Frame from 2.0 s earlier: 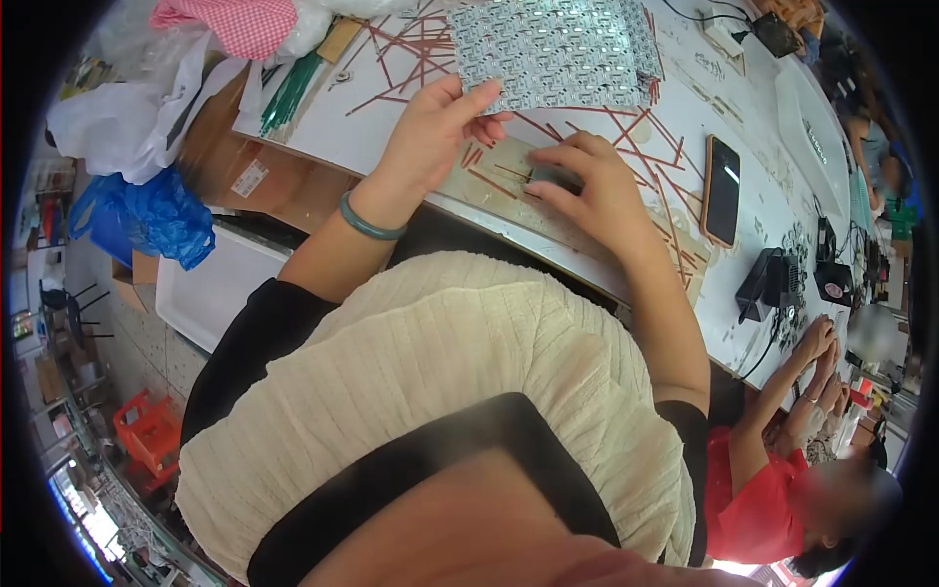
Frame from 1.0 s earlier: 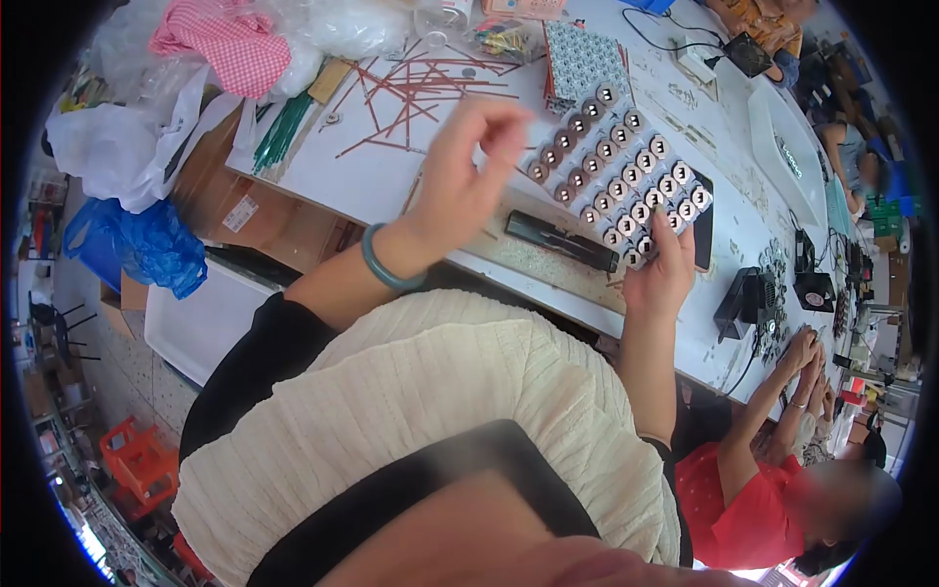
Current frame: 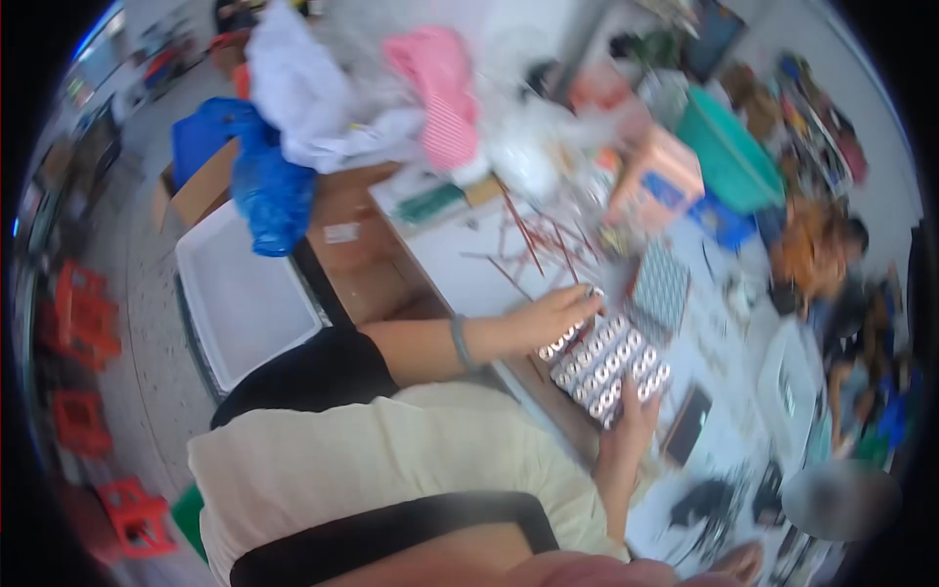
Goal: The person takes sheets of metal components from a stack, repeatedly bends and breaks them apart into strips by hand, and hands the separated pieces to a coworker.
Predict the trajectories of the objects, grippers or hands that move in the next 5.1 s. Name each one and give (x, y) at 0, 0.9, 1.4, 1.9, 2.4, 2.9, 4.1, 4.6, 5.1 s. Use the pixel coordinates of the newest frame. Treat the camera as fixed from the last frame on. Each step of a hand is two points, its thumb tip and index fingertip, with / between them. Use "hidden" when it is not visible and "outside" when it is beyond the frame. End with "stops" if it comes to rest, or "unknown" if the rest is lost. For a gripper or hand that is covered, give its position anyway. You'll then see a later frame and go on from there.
sheet of round metal components: (605, 364) (613, 382) (606, 377) (609, 378) (605, 375) (605, 385) (593, 364) (607, 327) (620, 336)
left hand: (591, 299)/(587, 285) (547, 174)/(563, 209) (590, 291)/(606, 341) (604, 310)/(622, 355) (601, 295)/(617, 332) (612, 335)/(625, 363) (602, 345)/(606, 345) (614, 296)/(625, 308) (600, 332)/(629, 303)
right hand: (628, 380)/(641, 363) (637, 388)/(642, 368) (637, 394)/(636, 376) (638, 397)/(636, 379) (634, 397)/(637, 384) (618, 391)/(618, 375) (640, 368)/(610, 363) (599, 340)/(630, 317) (624, 360)/(636, 332)

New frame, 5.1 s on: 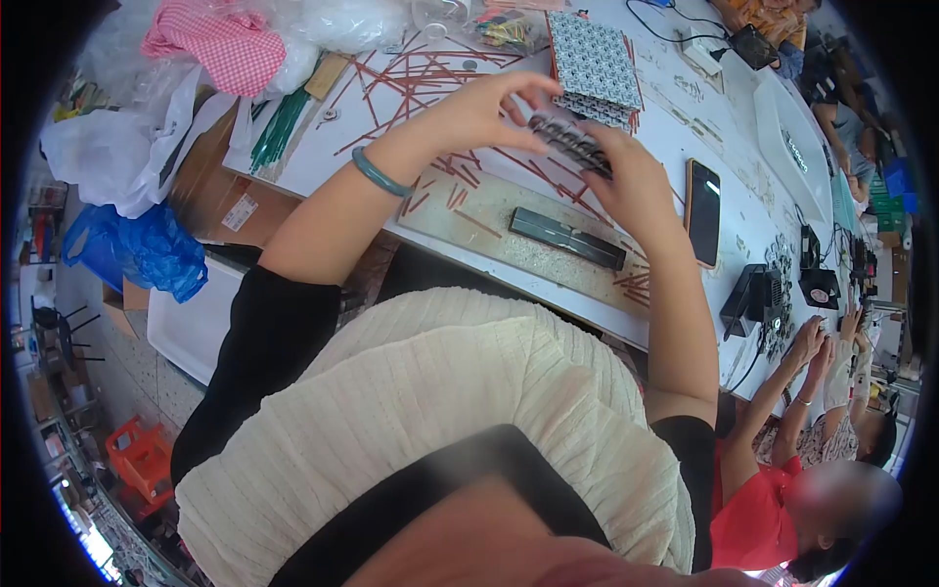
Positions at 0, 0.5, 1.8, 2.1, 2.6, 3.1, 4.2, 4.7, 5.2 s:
sheet of round metal components: (569, 142) (571, 160) (561, 157) (553, 164) (556, 159) (566, 143) (587, 190) (595, 194) (586, 198)
left hand: (539, 149)/(560, 97) (535, 168)/(545, 134) (539, 168)/(548, 140) (538, 168)/(541, 118) (530, 164)/(540, 134) (538, 149)/(547, 117) (582, 154)/(606, 201) (588, 165)/(615, 214) (579, 167)/(610, 211)
right hand: (590, 170)/(588, 129) (591, 189)/(596, 155) (623, 156)/(627, 148) (591, 180)/(590, 167) (580, 190)/(582, 154) (591, 169)/(592, 129) (623, 141)/(597, 155) (668, 131)/(599, 150) (618, 168)/(602, 163)

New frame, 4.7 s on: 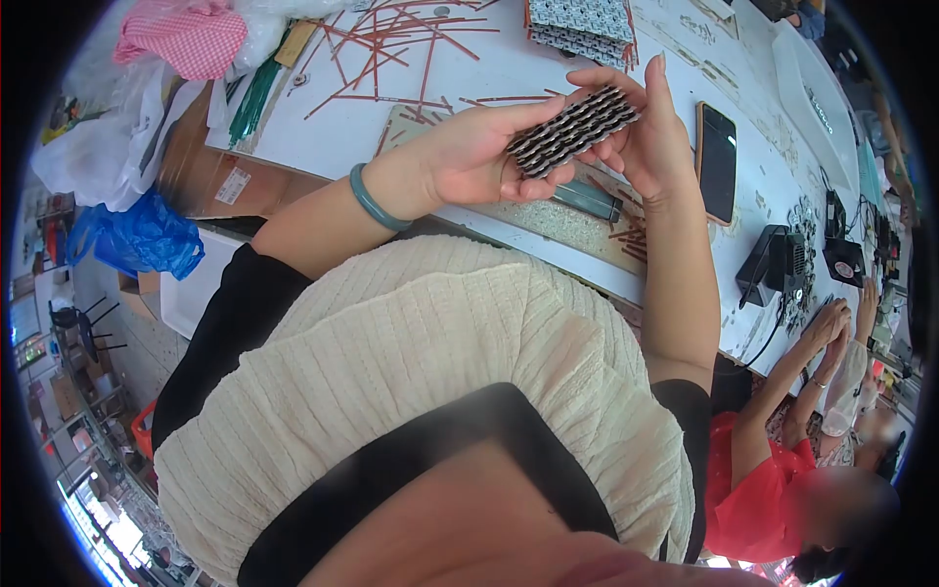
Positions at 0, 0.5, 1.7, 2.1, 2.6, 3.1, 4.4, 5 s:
sheet of round metal components: (572, 132) (559, 136) (570, 99) (557, 109) (686, 68) (810, 169) (829, 204) hidden
right hand: (659, 58)/(576, 82) (595, 100)/(577, 96) (617, 68)/(597, 71) (596, 75)/(587, 76) (718, 63)/(717, 59) (829, 176)/(824, 176) (847, 197)/(842, 198) (839, 77)/(852, 96)

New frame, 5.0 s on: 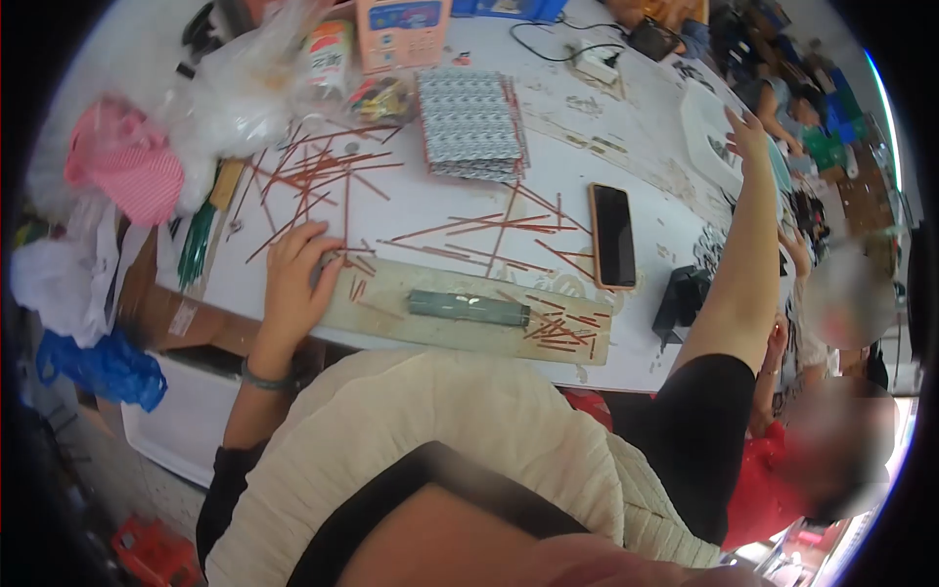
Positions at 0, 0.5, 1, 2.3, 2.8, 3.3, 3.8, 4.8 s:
sheet of round metal components: (468, 116) (470, 108) (499, 265) (446, 220) (473, 225) (504, 284) (501, 273) (480, 235)
left hand: (336, 262)/(335, 247) (330, 266)/(327, 249) (427, 279)/(433, 261) (384, 248)/(398, 232) (450, 301)/(455, 273) (459, 312)/(452, 251) (435, 300)/(441, 284) (437, 259)/(447, 260)
right hand: (724, 105)/(740, 114) (484, 153)/(474, 123) (546, 288)/(546, 272) (528, 319)/(541, 315) (476, 316)/(504, 266) (549, 285)/(546, 273) (526, 314)/(533, 287) (528, 315)/(537, 302)

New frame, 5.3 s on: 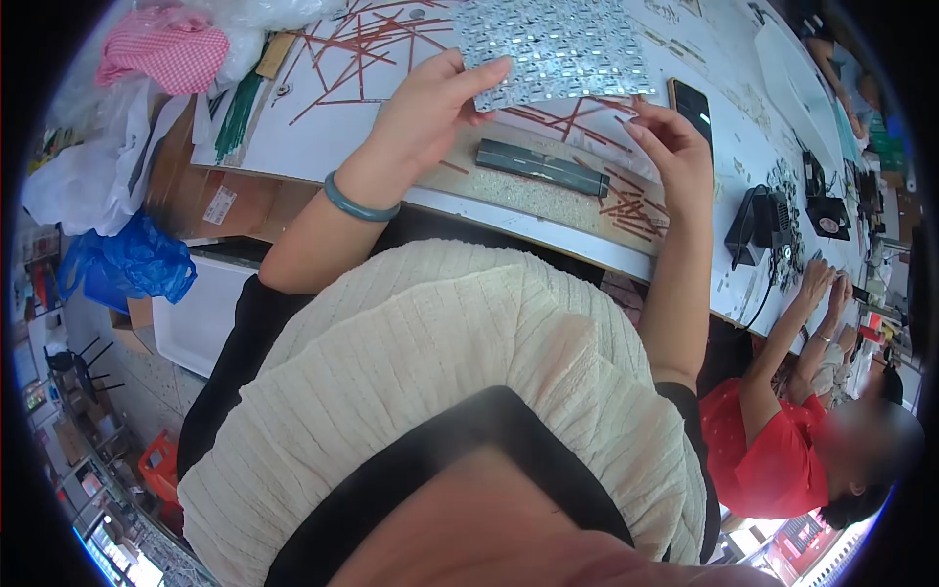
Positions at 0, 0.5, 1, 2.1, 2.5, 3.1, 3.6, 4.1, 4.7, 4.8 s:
sheet of round metal components: (555, 48) (605, 89) (555, 116) (535, 21) (556, 99) (533, 119) (520, 113) (511, 119) (542, 59) (549, 61)
left hand: (504, 61)/(507, 68) (558, 144)/(567, 101) (478, 47)/(512, 94) (510, 81)/(513, 54) (452, 68)/(489, 71) (486, 70)/(506, 78) (497, 88)/(508, 77) (492, 79)/(512, 77) (534, 111)/(542, 52) (530, 115)/(542, 57)
right hand: (632, 134)/(643, 115) (647, 116)/(642, 95) (613, 123)/(589, 105) (549, 112)/(556, 70) (603, 125)/(616, 75) (547, 117)/(563, 90) (551, 76)/(541, 70) (601, 83)/(560, 103) (547, 80)/(565, 60) (558, 89)/(570, 68)

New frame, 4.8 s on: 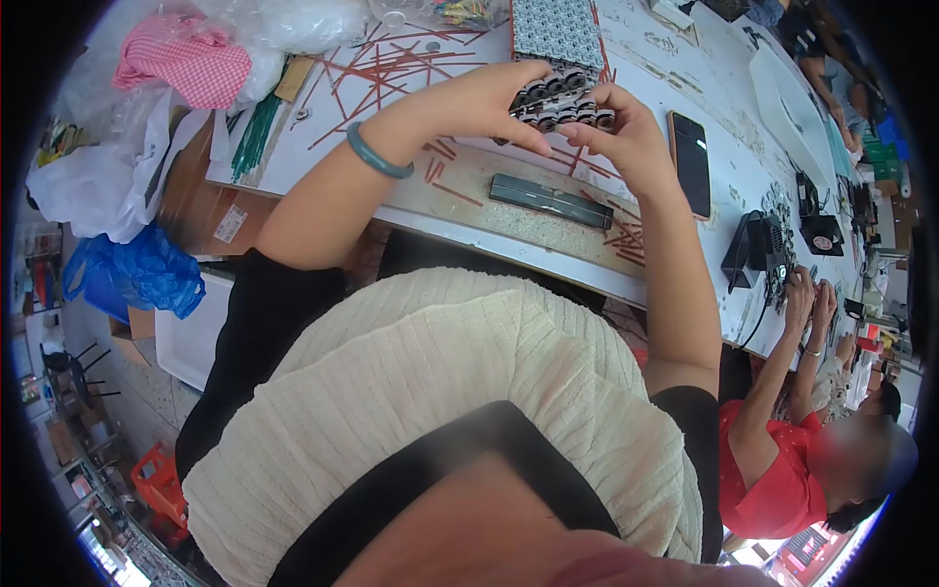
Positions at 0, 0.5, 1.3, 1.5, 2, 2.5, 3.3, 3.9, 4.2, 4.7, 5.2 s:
sheet of round metal components: (560, 101) (560, 120) (557, 113) (555, 117) (568, 99) (585, 104) (563, 119) (561, 118) (555, 113) (690, 73) hidden
left hand: (542, 153)/(554, 96) (533, 141)/(544, 111) (528, 120)/(542, 91) (527, 124)/(542, 94) (538, 106)/(559, 76) (566, 127)/(594, 62) (555, 86)/(567, 122) (551, 87)/(566, 117) (548, 84)/(566, 112) (549, 91)/(547, 106) (548, 105)/(548, 112)
right hand: (569, 128)/(580, 108) (556, 138)/(572, 91) (579, 136)/(587, 109) (577, 138)/(583, 111) (586, 118)/(600, 85) (585, 127)/(595, 94) (620, 87)/(580, 92) (632, 84)/(580, 97) (594, 94)/(571, 91) (730, 88)/(713, 80) (744, 32)/(733, 43)

